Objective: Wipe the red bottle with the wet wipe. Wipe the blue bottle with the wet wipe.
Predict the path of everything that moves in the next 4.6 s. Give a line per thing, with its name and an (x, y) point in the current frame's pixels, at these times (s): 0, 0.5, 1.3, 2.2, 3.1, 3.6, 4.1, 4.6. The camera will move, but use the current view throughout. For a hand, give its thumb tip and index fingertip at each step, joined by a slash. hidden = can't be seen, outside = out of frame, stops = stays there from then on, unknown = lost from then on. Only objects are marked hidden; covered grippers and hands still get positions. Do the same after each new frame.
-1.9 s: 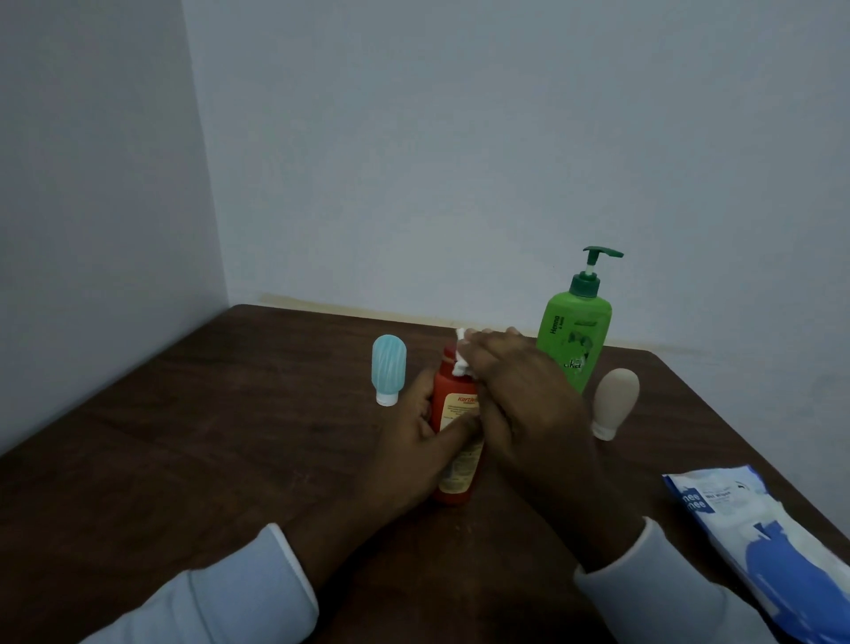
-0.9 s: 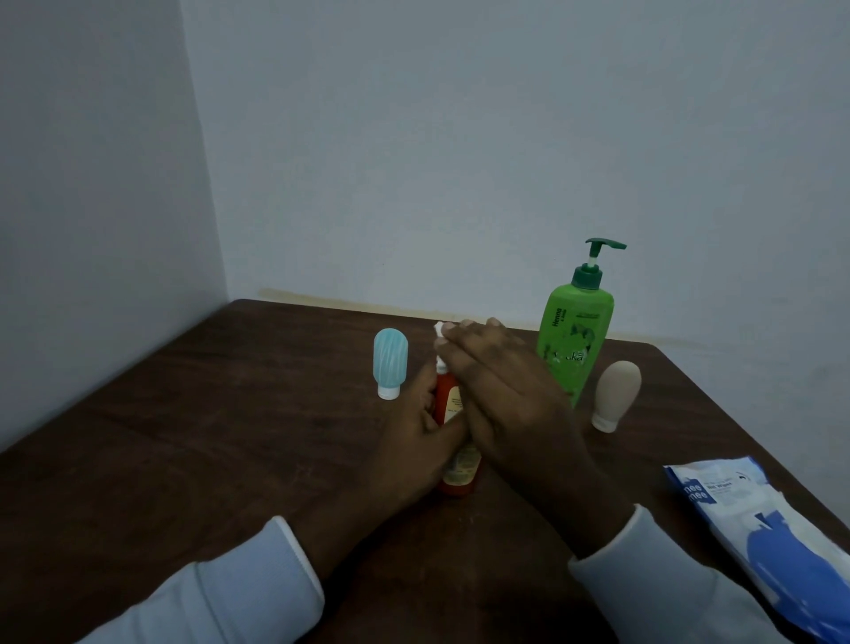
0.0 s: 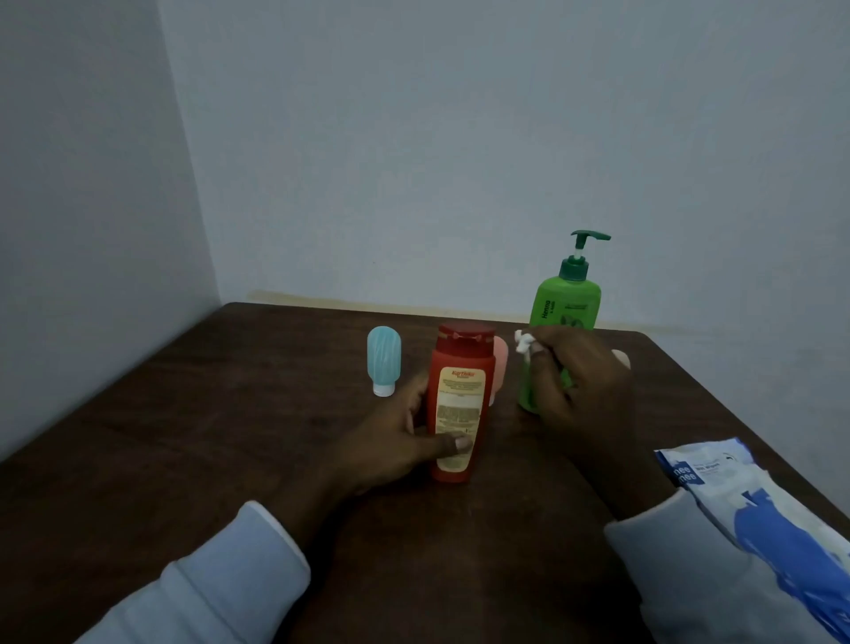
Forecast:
red shampoo bottle: (460, 402) (436, 358) (438, 341) stops
small blue squeeze bottle: (384, 359) (384, 359) (384, 359) (384, 359) (385, 361) (378, 364) (442, 469) (433, 482)
crumpled white wet wipe: (525, 344) (514, 356) (526, 350) (523, 353) (512, 349) (508, 352) (469, 392) (445, 467)
left hand: (465, 438)/(463, 375) (437, 402)/(425, 357) (429, 392)/(423, 361) (430, 391)/(420, 389) (408, 389)/(347, 348) (361, 389)/(310, 328) (408, 430)/(423, 388) (412, 440)/(434, 423)
right hand: (539, 349)/(531, 337) (529, 355)/(521, 344) (541, 351)/(533, 339) (537, 352)/(530, 343) (530, 354)/(520, 333) (525, 355)/(514, 333) (487, 392)/(466, 378) (464, 471)/(443, 466)

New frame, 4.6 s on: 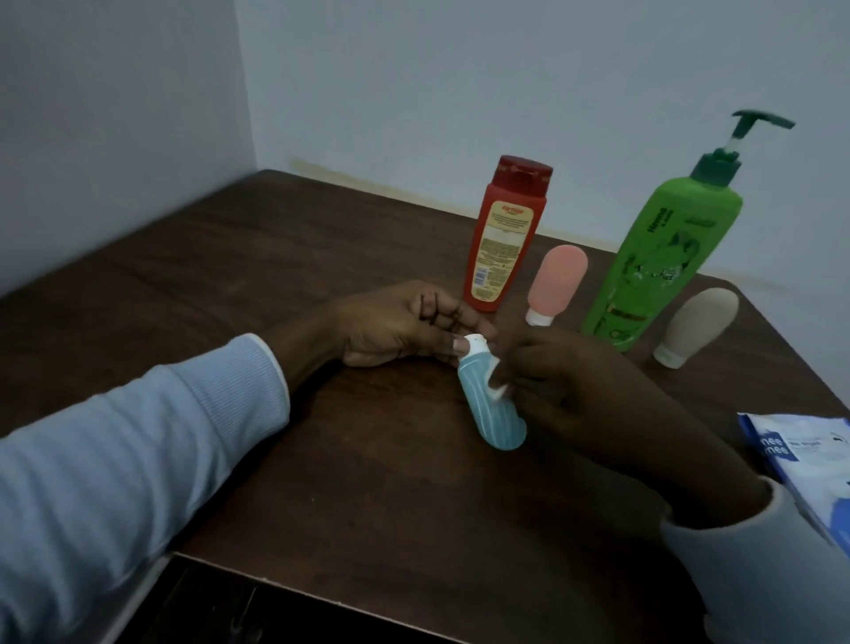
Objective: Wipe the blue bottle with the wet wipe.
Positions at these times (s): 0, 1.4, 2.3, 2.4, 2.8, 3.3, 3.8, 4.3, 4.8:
small blue squeeze bottle: (487, 397) (499, 396) (500, 392) (500, 393) (499, 393) (499, 392) (494, 387) (489, 384) (498, 384)
crumpled white wet wipe: (494, 384) (476, 362) (513, 365) (527, 389) (528, 385) (530, 394) (521, 421) (502, 418) (501, 393)
right hand: (516, 392)/(492, 382) (498, 372)/(482, 365) (525, 372)/(510, 367) (532, 389)/(519, 384) (529, 386)/(521, 385) (526, 397)/(512, 396) (530, 419)/(511, 418) (519, 411)/(499, 411) (514, 395)/(493, 389)

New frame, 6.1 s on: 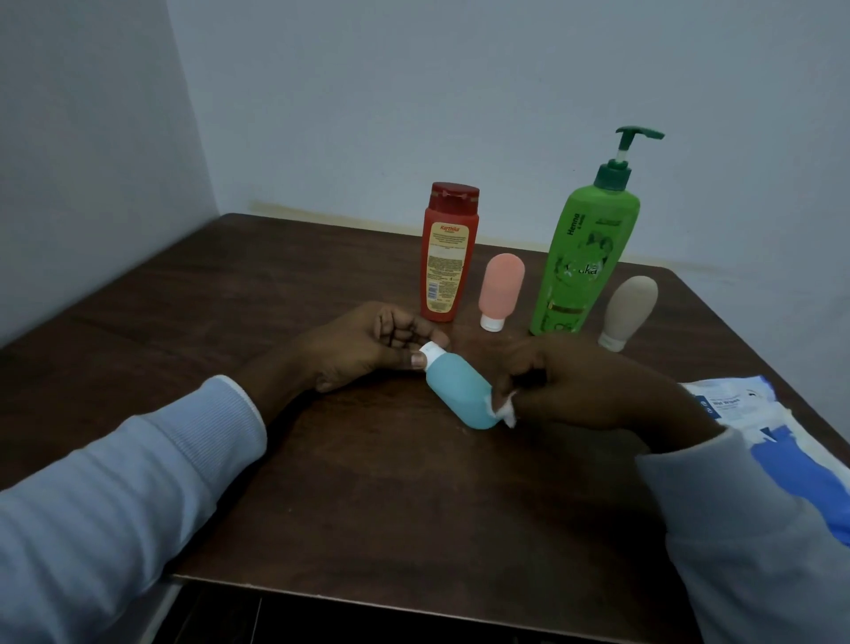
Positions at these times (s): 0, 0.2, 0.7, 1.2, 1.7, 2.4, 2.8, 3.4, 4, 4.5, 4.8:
small blue squeeze bottle: (461, 388) (463, 389) (463, 389) (461, 389) (459, 381) (452, 382) (445, 393) (448, 398) (451, 399) stops
crumpled white wet wipe: (505, 410) (451, 350) (464, 348) (486, 377) (485, 409) (509, 405) (472, 342) (462, 396) (435, 365) (453, 363) (430, 374)
left hand: (417, 362)/(440, 343) (418, 364)/(441, 345) (417, 365)/(441, 343) (418, 360)/(443, 341) (421, 350)/(447, 336) (429, 326)/(440, 349) (430, 334)/(444, 343) (421, 352)/(443, 348) stops
right hand: (494, 388)/(487, 388) (469, 349)/(451, 348) (479, 345)/(462, 341) (491, 364)/(478, 364) (488, 389)/(471, 395) (510, 375)/(496, 386) (498, 339)/(471, 330) (473, 388)/(450, 385) (457, 371)/(441, 369) (465, 362)/(451, 362) (457, 379)/(436, 374)

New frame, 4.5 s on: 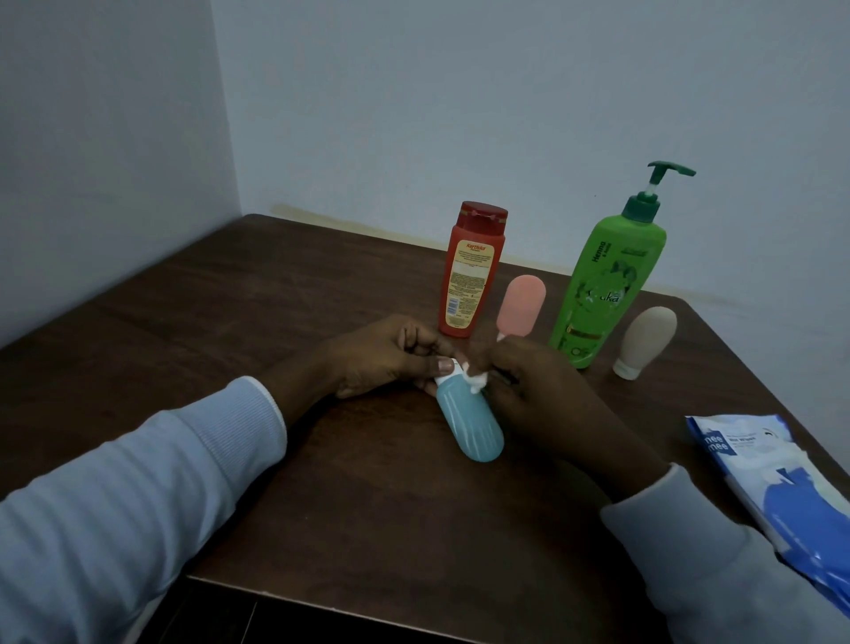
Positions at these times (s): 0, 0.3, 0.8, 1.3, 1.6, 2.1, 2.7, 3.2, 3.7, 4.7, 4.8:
small blue squeeze bottle: (469, 414) (469, 420) (470, 412) (471, 411) (470, 415) (470, 414) (464, 412) (461, 410) (467, 410) (467, 403) (460, 396)
crumpled white wet wipe: (473, 380) (450, 390) (457, 382) (476, 388) (453, 385) (470, 387) (484, 412) (478, 424) (483, 410) (487, 459) (463, 447)
right hand: (485, 380)/(472, 379) (477, 397)/(457, 390) (477, 389)/(457, 384) (486, 394)/(474, 394) (468, 391)/(452, 388) (484, 396)/(471, 392) (496, 414)/(479, 406) (497, 425)/(477, 425) (497, 424)/(478, 422) (491, 456)/(477, 456) (472, 447)/(463, 452)

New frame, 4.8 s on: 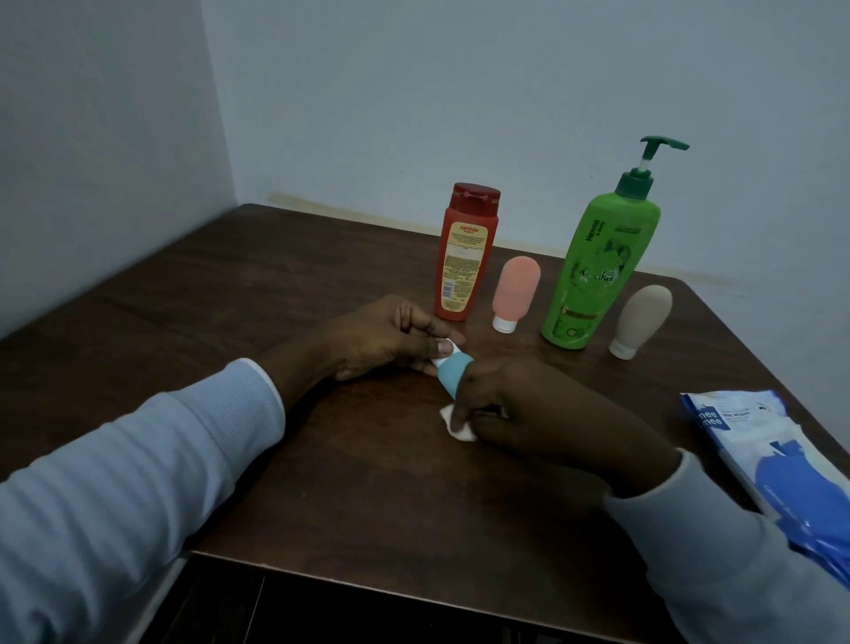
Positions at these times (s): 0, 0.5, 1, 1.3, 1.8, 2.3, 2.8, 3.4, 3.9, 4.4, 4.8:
small blue squeeze bottle: (456, 377) (470, 383) (468, 380) (467, 378) (489, 377) (489, 379) (481, 382) (497, 299) (488, 281) (490, 305) (461, 300)
crumpled white wet wipe: (457, 425) (500, 433) (448, 377) (455, 358) (501, 348) (504, 362) (492, 366) (544, 270) (511, 302) (506, 281) (474, 340)
left hand: (441, 350)/(458, 345) (443, 348)/(457, 344) (441, 347)/(456, 346) (437, 354)/(454, 336) (444, 368)/(456, 308) (445, 373)/(459, 317) (462, 384)/(472, 366) (468, 318)/(472, 285) (473, 310)/(469, 290) (480, 327)/(480, 287) (459, 292)/(475, 291)
right hand: (465, 425)/(457, 430) (501, 429)/(484, 427) (455, 373)/(442, 370) (480, 347)/(466, 342) (502, 344)/(492, 347) (501, 367)/(516, 371) (488, 370)/(490, 368) (549, 281)/(549, 265) (508, 306)/(503, 302) (526, 306)/(517, 272) (491, 344)/(475, 334)

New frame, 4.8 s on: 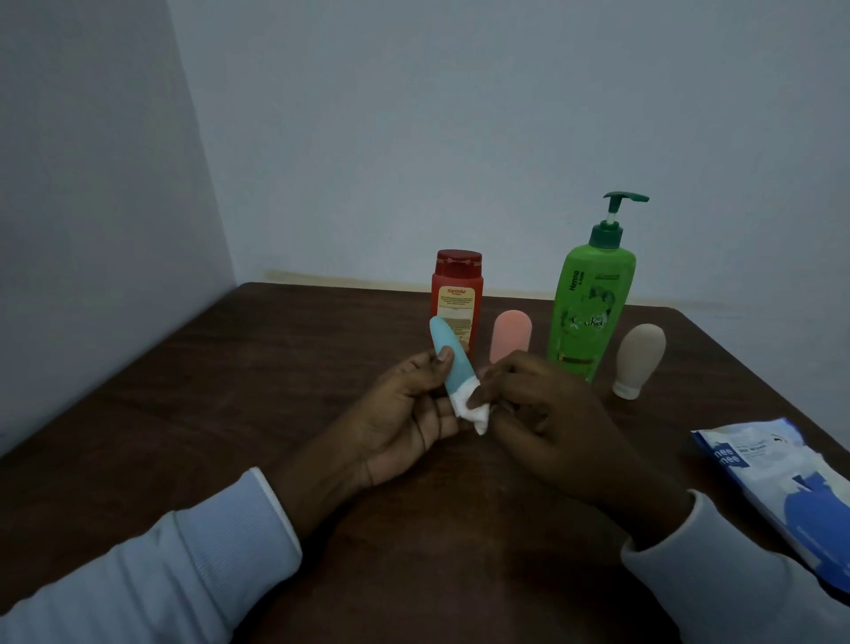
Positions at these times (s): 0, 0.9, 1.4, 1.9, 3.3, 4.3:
small blue squeeze bottle: (456, 364) (455, 348) (454, 342) (451, 338) (441, 356) (438, 348)
crumpled white wet wipe: (471, 405) (475, 376) (469, 379) (482, 372) (477, 383) (484, 368)
left hand: (453, 358)/(469, 352) (446, 354)/(454, 338) (446, 355)/(452, 335) (445, 357)/(456, 338) (444, 359)/(451, 348) (441, 358)/(447, 339)
right hand: (489, 409)/(473, 398) (500, 391)/(482, 372) (495, 394)/(481, 370) (501, 389)/(485, 364) stops

